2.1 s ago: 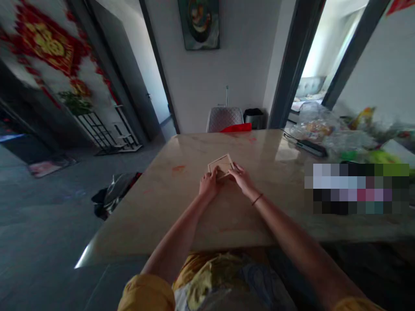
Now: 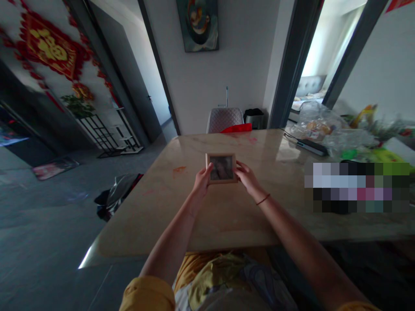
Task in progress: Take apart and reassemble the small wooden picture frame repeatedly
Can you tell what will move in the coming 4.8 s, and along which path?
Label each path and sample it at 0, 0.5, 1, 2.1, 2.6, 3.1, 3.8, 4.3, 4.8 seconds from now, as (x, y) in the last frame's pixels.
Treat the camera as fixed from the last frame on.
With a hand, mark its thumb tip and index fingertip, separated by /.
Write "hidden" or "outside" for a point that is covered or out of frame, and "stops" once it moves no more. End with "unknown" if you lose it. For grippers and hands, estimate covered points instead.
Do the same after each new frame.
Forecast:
small wooden picture frame: (221, 168) (220, 170) (220, 173) (222, 174) (222, 174) (221, 174) (221, 160) (216, 161) (216, 161)
right hand: (233, 169)/(233, 161) (230, 171)/(231, 160) (229, 171)/(229, 170) (245, 158)/(246, 175) (243, 160)/(242, 173) (229, 173)/(231, 177) (229, 170)/(230, 164) (226, 173)/(223, 168) (216, 181)/(212, 173)

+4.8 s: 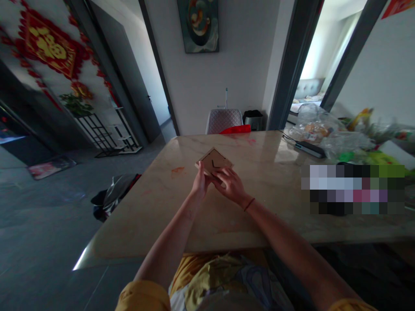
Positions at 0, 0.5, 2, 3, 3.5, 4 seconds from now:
small wooden picture frame: (215, 162) (215, 173) (220, 183) (215, 178) (215, 180) (214, 176)
brown backing board: (215, 162) (215, 172) (220, 183) (215, 177) (219, 171) (240, 161)
right hand: (214, 182)/(210, 174) (229, 167)/(227, 164) (225, 171)/(225, 161) (215, 183)/(218, 170) (221, 175)/(224, 172) (241, 161)/(239, 166)

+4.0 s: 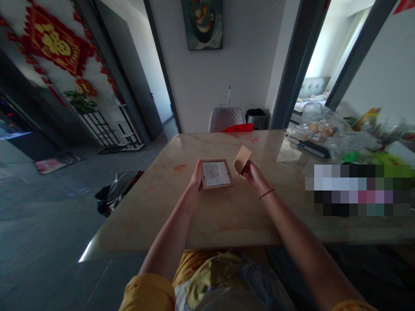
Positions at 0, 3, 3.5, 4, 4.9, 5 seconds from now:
small wooden picture frame: (216, 174) (237, 167) (233, 170) (232, 169) (214, 160) (213, 161)
small photo panel: (216, 174) (236, 163) (231, 169) (231, 168) (236, 171) (238, 170)
left hand: (200, 160)/(213, 161) (242, 185)/(238, 168) (238, 183)/(221, 164) (235, 183)/(225, 161) (207, 160)/(219, 163) (205, 159)/(218, 162)
right hand: (244, 159)/(241, 164) (247, 162)/(234, 160) (244, 164)/(231, 163) (240, 163)/(229, 162) (236, 165)/(233, 166) (238, 166)/(237, 164)

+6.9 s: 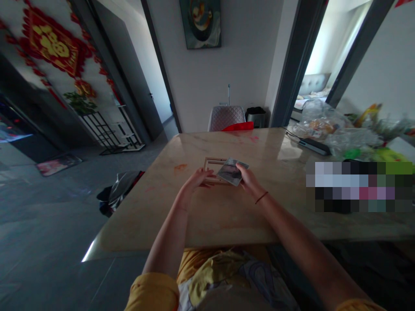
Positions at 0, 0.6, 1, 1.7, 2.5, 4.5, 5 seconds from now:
small wooden picture frame: (215, 170) (208, 181) (214, 179) (217, 178) (217, 182) stops
small photo panel: (231, 172) (223, 178) (228, 177) (230, 174) (226, 179) (222, 167) (229, 166)
left hand: (214, 169)/(213, 170) (199, 176)/(197, 179) (206, 177)/(206, 182) (208, 175)/(206, 176) (223, 172)/(223, 172) (221, 167)/(222, 162) (221, 167)/(222, 168)
right hand: (236, 165)/(234, 165) (224, 174)/(224, 175) (229, 172)/(228, 173) (232, 170)/(231, 172) (226, 171)/(226, 172) (224, 172)/(223, 172) (224, 172)/(221, 170)

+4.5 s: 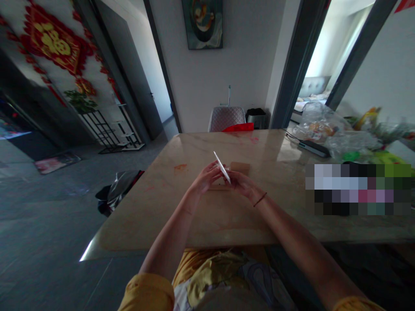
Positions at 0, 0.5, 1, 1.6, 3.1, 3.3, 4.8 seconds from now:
small photo panel: (222, 168) (229, 167) (229, 162) (219, 158) (224, 163) (226, 165) (228, 174)
left hand: (221, 168)/(222, 162) (221, 168)/(222, 168) (215, 160)/(221, 164) (215, 164)/(215, 163) (218, 166)/(219, 167) (219, 170)/(222, 166) unknown
right hand: (224, 173)/(222, 172) (224, 173)/(221, 171) (240, 162)/(242, 159) (239, 162)/(242, 157) (242, 161)/(245, 161) (228, 165)/(227, 167) (237, 168)/(232, 162)

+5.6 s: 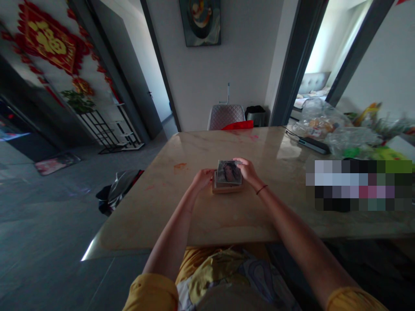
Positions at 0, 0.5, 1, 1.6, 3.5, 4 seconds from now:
small wooden picture frame: (227, 182) (227, 182) (226, 183) (226, 187) (235, 182) (234, 181)
small photo panel: (229, 173) (227, 176) (225, 179) (226, 182) (235, 177) (233, 178)
right hand: (237, 166)/(231, 161) (234, 168)/(230, 163) (232, 171)/(229, 170) (229, 170)/(229, 169) (236, 182)/(238, 173) (237, 175)/(237, 167)

